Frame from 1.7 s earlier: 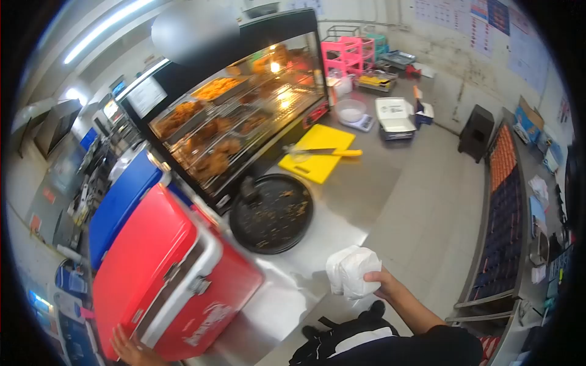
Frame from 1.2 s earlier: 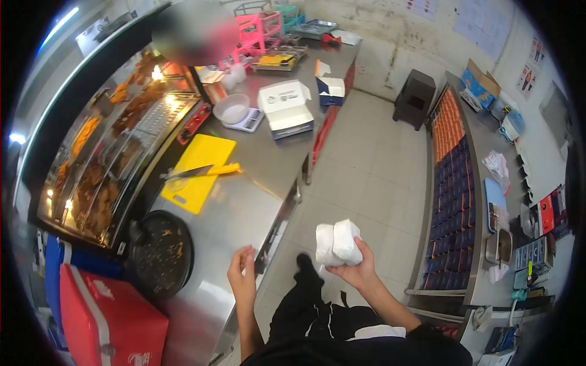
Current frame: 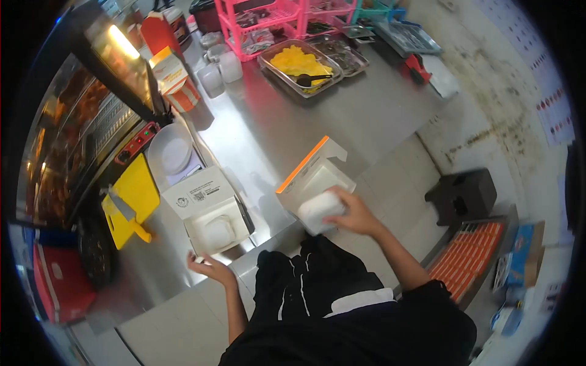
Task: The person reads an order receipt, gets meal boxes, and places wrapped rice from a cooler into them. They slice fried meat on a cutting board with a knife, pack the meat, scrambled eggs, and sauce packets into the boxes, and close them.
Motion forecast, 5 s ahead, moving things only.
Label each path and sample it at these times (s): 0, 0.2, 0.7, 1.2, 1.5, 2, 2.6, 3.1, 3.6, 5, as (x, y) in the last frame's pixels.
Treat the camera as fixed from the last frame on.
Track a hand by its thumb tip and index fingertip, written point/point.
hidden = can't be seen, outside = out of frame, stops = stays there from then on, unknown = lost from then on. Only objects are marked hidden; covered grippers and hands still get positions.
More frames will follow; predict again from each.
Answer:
white wrapped rice portion: (217, 233) (217, 233) (217, 233) (239, 224) stops
white wrapped rice portion: (321, 211) (318, 197) (279, 180) (278, 188) (252, 196) (252, 196) (252, 196) (252, 196) hidden hidden
white and navy meal box: (209, 215) (209, 215) (210, 215) (217, 210) (159, 217) stops
orange-edged meal box: (316, 181) (314, 185) (275, 169) (284, 170) stops
left hand: (208, 250)/(199, 247) (300, 234)/(296, 232) (192, 241)/(187, 237) (205, 239)/(205, 231) (116, 243)/(110, 237) (107, 212)/(108, 213) (128, 251)/(127, 252) (143, 263)/(144, 259) (119, 246)/(119, 242) (132, 311)/(136, 314)
right hand: (320, 222)/(319, 200) (318, 198)/(316, 179) (277, 183)/(279, 166) (281, 197)/(273, 184) (154, 260)/(148, 251) (148, 237)/(147, 224) (132, 249)/(131, 241) (122, 212)/(106, 212) (85, 123)/(90, 114) (88, 89)/(91, 87)

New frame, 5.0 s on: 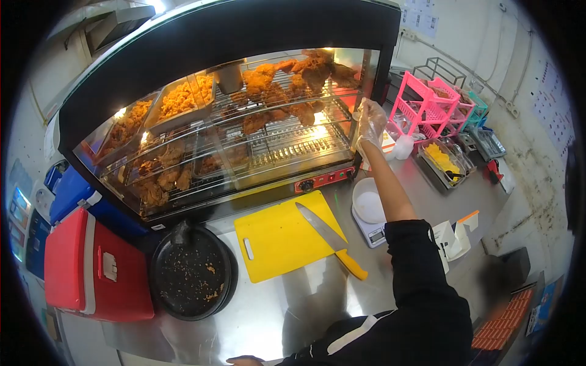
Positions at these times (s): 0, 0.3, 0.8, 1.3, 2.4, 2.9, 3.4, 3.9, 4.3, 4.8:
yellow-handled knife: (333, 242) (333, 242) (333, 242) (333, 242) (333, 242) (320, 231) (331, 243) (299, 245) (295, 243) (290, 248)
sliding glass warmer door: (293, 114) (294, 116) (251, 127) (208, 145) stops
fried meat cutlet: (259, 78) (259, 78) (259, 78) (257, 79) (299, 202) (287, 239) (289, 244) stops
left hand: (226, 355)/(225, 359) (224, 351)/(223, 356) (225, 351)/(223, 355) (227, 361)/(226, 365) (237, 347)/(219, 350) (276, 260)/(262, 245) (286, 257)/(268, 246) (281, 223)/(279, 210) (273, 220)/(271, 206) (267, 223)/(264, 209)
right hand: (364, 100)/(362, 100) (364, 101)/(361, 100) (294, 115)/(292, 116) (268, 54)/(269, 52) (310, 207)/(307, 202) (320, 240)/(326, 231) (340, 258)/(344, 253) (303, 251)/(312, 253) (302, 251)/(311, 253) (297, 258)/(305, 259)

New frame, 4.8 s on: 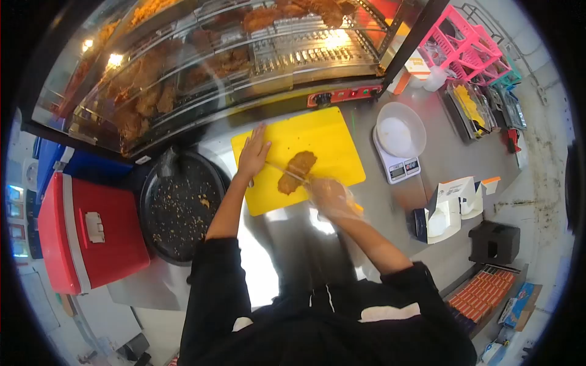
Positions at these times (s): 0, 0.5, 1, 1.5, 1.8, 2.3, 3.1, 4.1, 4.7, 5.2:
yellow-handled knife: (300, 178) (294, 184) (320, 171) (314, 170) (329, 165) (327, 159) (343, 164) stops
sliding glass warmer door: (192, 59) (192, 59) (192, 59) (192, 59) (192, 59) (192, 59) (192, 59) (211, 30) (268, 17) (317, 14)
fried meat cutlet: (297, 172) (297, 172) (297, 172) (297, 172) (297, 172) (297, 172) (298, 174) (309, 178) (311, 180) (376, 173)
left hand: (271, 144)/(268, 126) (261, 148)/(255, 131) (289, 131)/(285, 113) (283, 131)/(281, 117) (295, 129)/(295, 119) (270, 142)/(266, 124) (225, 274)/(214, 253) (290, 40)/(296, 21) unknown
right hand: (308, 190)/(316, 192) (309, 195)/(310, 194) (327, 182)/(336, 184) (322, 176)/(329, 179) (333, 169)/(340, 171) (339, 170)/(345, 172) (279, 198)/(278, 168) (305, 194)/(300, 176) (306, 186)/(306, 178) (382, 164)/(369, 170)

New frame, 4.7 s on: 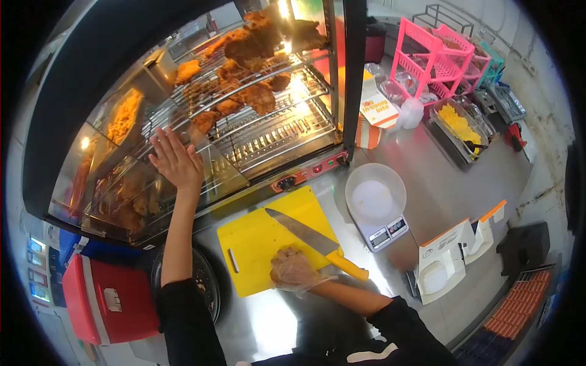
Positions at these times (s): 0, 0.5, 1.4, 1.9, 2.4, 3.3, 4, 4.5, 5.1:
white wrapped rice portion: (434, 276) (434, 276) (434, 276) (434, 276) (434, 276) (436, 263) (465, 215) stops
white and navy meal box: (441, 263) (441, 263) (441, 263) (441, 263) (441, 263) (448, 249) (476, 196) stops
sliding glass warmer door: (198, 129) (237, 110) (247, 108) (247, 108) (247, 108) (247, 108) hidden hidden hidden
fried meat cutlet: (285, 266) (333, 261) (454, 263) (452, 264) (450, 265) (458, 253) (478, 202) stops
paper order receipt: (25, 224) (25, 224) (25, 224) (25, 224) (29, 201) (392, 296) (462, 263) (480, 248) (460, 254)
right hand: (276, 274)/(278, 265) (331, 256)/(322, 260) (450, 258)/(461, 256) (449, 267)/(453, 255) (475, 307)/(483, 297) (444, 282)/(444, 279) (478, 228)/(478, 226) stops

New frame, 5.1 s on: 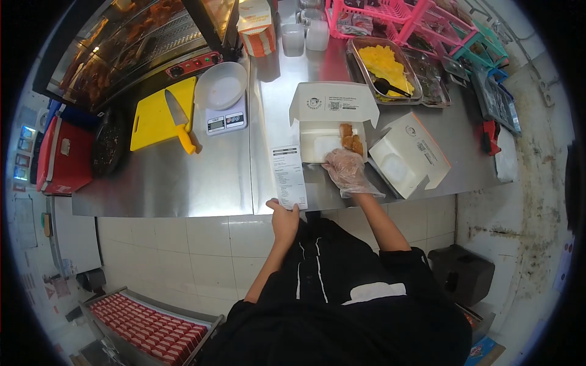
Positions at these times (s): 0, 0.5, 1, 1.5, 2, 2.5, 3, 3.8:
white wrapped rice portion: (325, 146) (325, 146) (327, 140) (329, 138) (327, 145) (329, 148) (332, 146) (337, 143)
white wrapped rice portion: (394, 167) (394, 167) (394, 167) (394, 167) (394, 167) (392, 153) (391, 140) (391, 140)
white and navy meal box: (332, 124) (334, 124) (334, 122) (337, 117) (335, 124) (334, 126) (331, 127) (346, 121)
orange-edged meal box: (407, 156) (407, 156) (407, 156) (407, 156) (408, 154) (403, 138) (397, 129) (397, 129)
paper order receipt: (289, 178) (286, 172) (290, 178) (314, 185) (324, 190) stops
left hand: (295, 204)/(278, 200) (299, 194)/(293, 176) (297, 185)/(287, 167) (317, 178)/(299, 157) (288, 166)/(274, 156) (305, 145)/(304, 134) (304, 144)/(296, 137) (373, 63)/(365, 60)
right hand: (326, 165)/(331, 162) (326, 167)/(330, 163) (328, 162)/(333, 160) (333, 156)/(335, 156) (382, 175)/(399, 167) (416, 162)/(416, 164) (435, 137)/(428, 135) (398, 84)/(388, 72)

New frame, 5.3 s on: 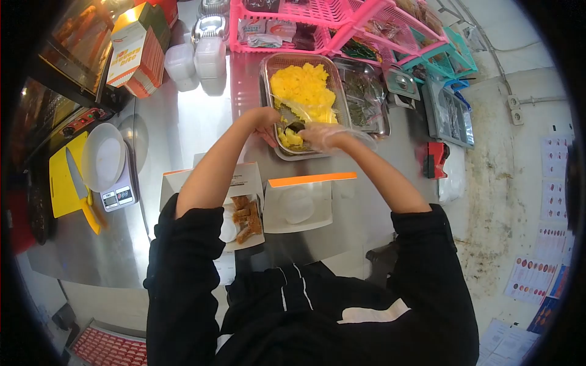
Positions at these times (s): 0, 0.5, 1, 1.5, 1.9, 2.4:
black serving spoon: (297, 127) (289, 139) (294, 108) (294, 116) (301, 135) (322, 126)
left hand: (279, 121)/(278, 137) (275, 125)/(276, 135) (279, 117)/(275, 136) (279, 118)/(275, 135) (274, 125)/(267, 123) (157, 248)/(157, 239)
right hand: (305, 139)/(304, 135) (296, 148)/(302, 142) (290, 111)/(299, 110) (291, 135)/(292, 120) (317, 146)/(312, 140) (326, 132)/(327, 129)

